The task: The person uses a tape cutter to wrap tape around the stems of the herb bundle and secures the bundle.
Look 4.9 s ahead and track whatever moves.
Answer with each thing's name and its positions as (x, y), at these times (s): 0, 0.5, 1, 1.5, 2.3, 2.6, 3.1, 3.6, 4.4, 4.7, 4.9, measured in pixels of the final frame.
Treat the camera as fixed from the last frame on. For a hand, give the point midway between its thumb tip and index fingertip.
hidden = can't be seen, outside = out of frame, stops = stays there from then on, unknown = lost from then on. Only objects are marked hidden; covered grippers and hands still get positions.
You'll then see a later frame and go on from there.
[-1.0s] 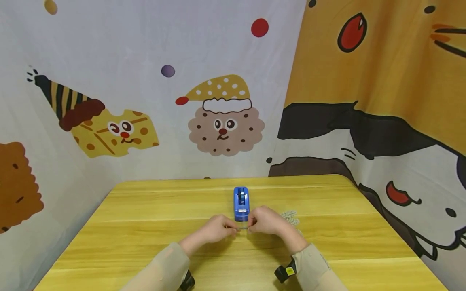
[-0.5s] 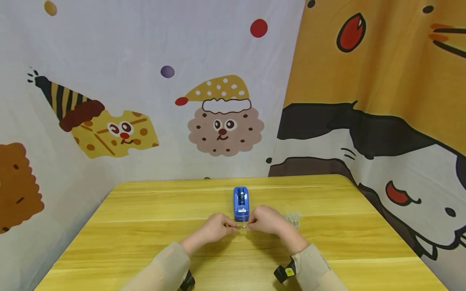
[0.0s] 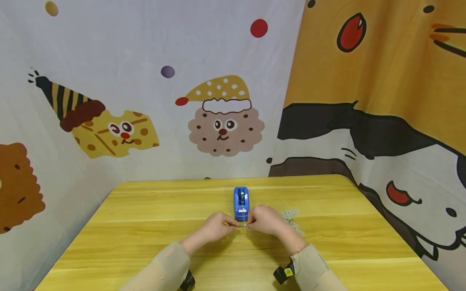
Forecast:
left hand: (239, 229) (239, 227) (240, 227) (239, 226) (236, 226) (237, 225) (237, 225) (237, 223) (236, 224) (236, 220) (234, 213)

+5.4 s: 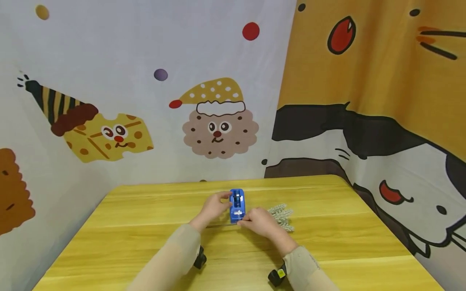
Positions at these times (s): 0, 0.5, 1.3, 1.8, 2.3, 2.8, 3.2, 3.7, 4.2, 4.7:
left hand: (233, 199) (234, 197) (233, 197) (233, 196) (233, 196) (233, 197) (233, 197) (233, 197) (232, 195) (226, 212)

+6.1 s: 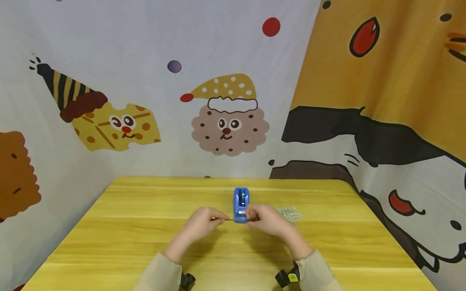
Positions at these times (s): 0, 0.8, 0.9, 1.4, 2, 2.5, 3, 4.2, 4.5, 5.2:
pale green herb bundle: (283, 217) (282, 217) (282, 217) (282, 217) (282, 218) (283, 219) (282, 217) (288, 219) (290, 223) (287, 231)
left hand: (227, 221) (227, 220) (227, 219) (227, 218) (227, 218) (227, 218) (227, 217) (230, 222) (231, 228) (228, 239)
right hand: (249, 224) (246, 222) (245, 221) (243, 220) (242, 216) (242, 216) (242, 218) (248, 223) (249, 228) (247, 237)

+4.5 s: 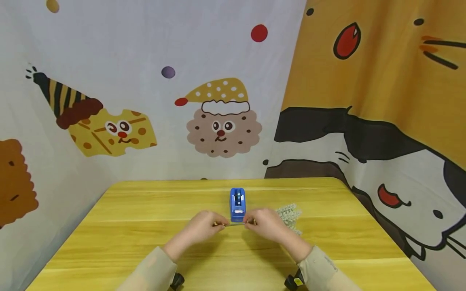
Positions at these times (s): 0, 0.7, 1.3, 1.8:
pale green herb bundle: (284, 219) (282, 227) stops
left hand: (228, 227) (225, 238) stops
right hand: (246, 226) (244, 235) stops

